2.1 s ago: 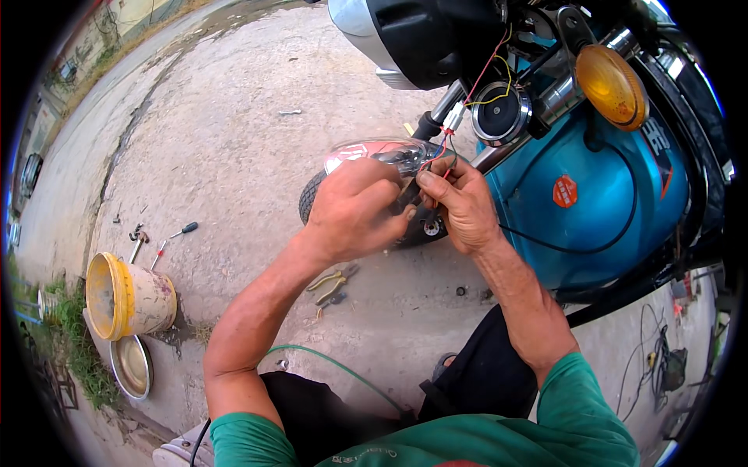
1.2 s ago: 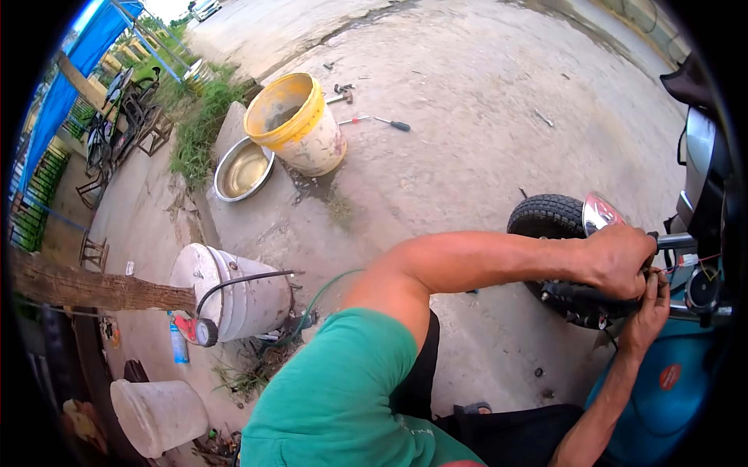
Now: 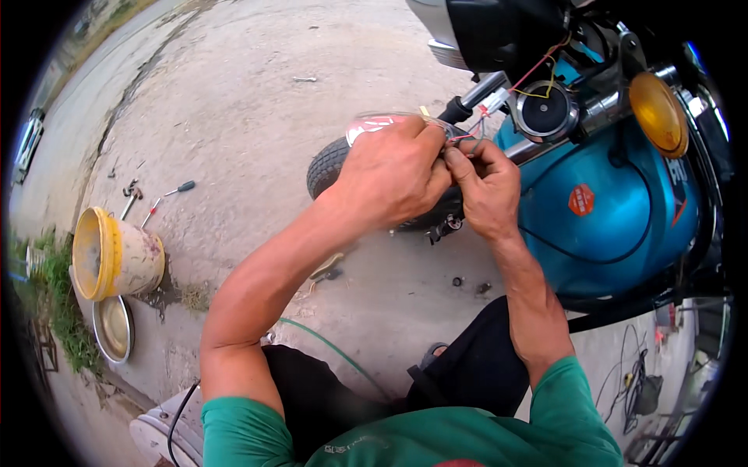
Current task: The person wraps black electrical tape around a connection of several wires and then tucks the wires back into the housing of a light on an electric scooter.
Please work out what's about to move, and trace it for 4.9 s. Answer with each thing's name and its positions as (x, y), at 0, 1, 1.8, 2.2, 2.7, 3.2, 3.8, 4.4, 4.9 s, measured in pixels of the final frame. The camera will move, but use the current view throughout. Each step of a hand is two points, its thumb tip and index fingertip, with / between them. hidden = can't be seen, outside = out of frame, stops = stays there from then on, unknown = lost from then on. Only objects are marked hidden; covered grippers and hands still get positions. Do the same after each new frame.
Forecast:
left hand: (442, 166)/(436, 146) (358, 103)/(358, 102) (437, 158)/(440, 146) (445, 153)/(446, 149) (452, 156)/(444, 154) (446, 146)/(445, 145) (447, 150)/(447, 148) (441, 143)/(441, 140) (447, 148)/(447, 147)
right hand: (450, 152)/(449, 151) (458, 163)/(456, 165) (455, 159)/(452, 150) (451, 160)/(453, 156) (453, 163)/(452, 156) (461, 153)/(456, 142) (459, 160)/(461, 152) (463, 150)/(452, 141) (462, 151)/(458, 146)

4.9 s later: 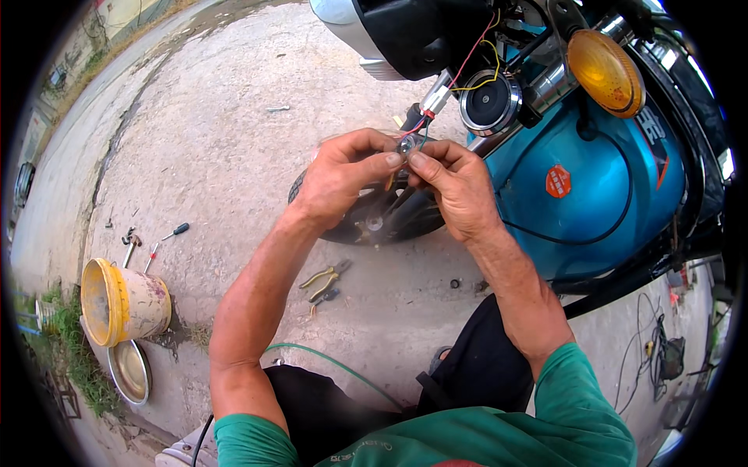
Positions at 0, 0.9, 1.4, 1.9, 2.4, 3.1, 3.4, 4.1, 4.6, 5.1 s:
bundle of colored wires with white connector: (416, 133) (413, 132) (432, 135) (441, 151) (444, 150) (443, 148) (448, 149) stops
roll of black electrical tape: hidden hidden hidden hidden hidden hidden hidden (393, 160) (390, 168) (396, 175)
left hand: (395, 158)/(398, 156) (390, 155)/(393, 152) (347, 117)/(378, 123) (348, 148)/(377, 125) (407, 175)/(406, 136) (366, 151)/(370, 114) (403, 174)/(397, 127) (375, 164)/(381, 154) (379, 171)/(378, 169) (376, 168)/(382, 155)
right hand: (413, 157)/(410, 153) (411, 160)/(407, 150) (429, 148)/(423, 144) (400, 177)/(398, 168) (399, 181)/(402, 180) (405, 162)/(402, 170) (407, 165)/(396, 171) (401, 172)/(404, 170) (396, 176)/(398, 176) (409, 156)/(404, 166)

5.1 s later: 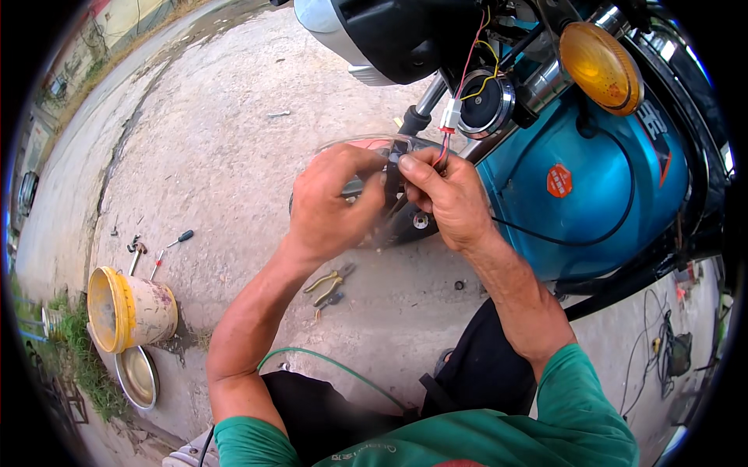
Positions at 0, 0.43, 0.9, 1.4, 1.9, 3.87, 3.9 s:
bundle of colored wires with white connector: (444, 153) (445, 154) (440, 153) (439, 151) (441, 149) (438, 137) (438, 139)
roll of black electrical tape: (392, 181) (391, 176) (387, 169) (383, 180) (393, 192) (380, 192) (380, 192)
left hand: (371, 175)/(376, 162) (372, 169)/(378, 159) (374, 173)/(375, 176) (370, 181)/(363, 173) (376, 195)/(380, 190) (358, 215)/(378, 195) (355, 215)/(375, 194)
right hand: (404, 161)/(400, 171) (402, 163)/(398, 168) (394, 174)/(397, 181) (394, 170)/(396, 180) (397, 167)/(402, 178) (411, 144)/(407, 157) (409, 145)/(405, 158)

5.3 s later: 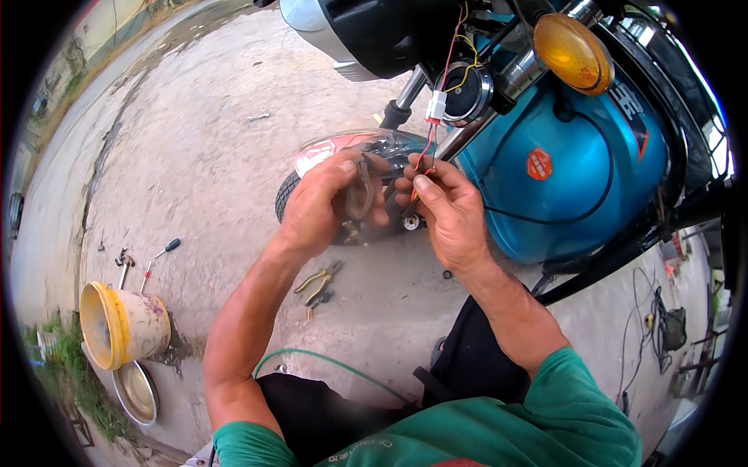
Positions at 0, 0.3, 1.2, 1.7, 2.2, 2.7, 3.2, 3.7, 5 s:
bundle of colored wires with white connector: (425, 153) (419, 147) (422, 147) (416, 142) (416, 148) (434, 146) (428, 149) (421, 149) (441, 152)
roll of black electrical tape: (359, 190) (376, 195) (379, 183) (379, 171) (384, 174) (382, 167) (367, 160) (383, 161) (384, 173)
left hand: (345, 163)/(380, 166) (366, 166)/(397, 175) (368, 150)/(401, 158) (378, 140)/(406, 143) (378, 146)/(404, 147) (364, 134)/(401, 146) (358, 132)/(387, 139) (379, 138)/(389, 143) (383, 149)/(392, 154)
right hand: (419, 178)/(412, 159) (410, 171)/(411, 159) (415, 170)/(418, 153) (419, 171)/(421, 156) (405, 171)/(406, 157) (429, 169)/(424, 163) (410, 185)/(414, 180) (407, 187)/(409, 177) (403, 183)/(407, 178)

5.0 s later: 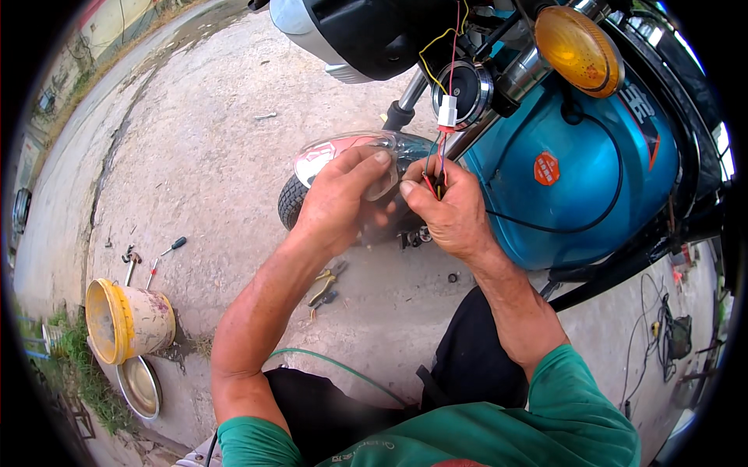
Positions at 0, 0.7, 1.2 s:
roll of black electrical tape: (382, 177) (378, 196) (375, 210)
left hand: (381, 154)/(392, 158) (401, 201)/(407, 207) (379, 193)/(385, 192)

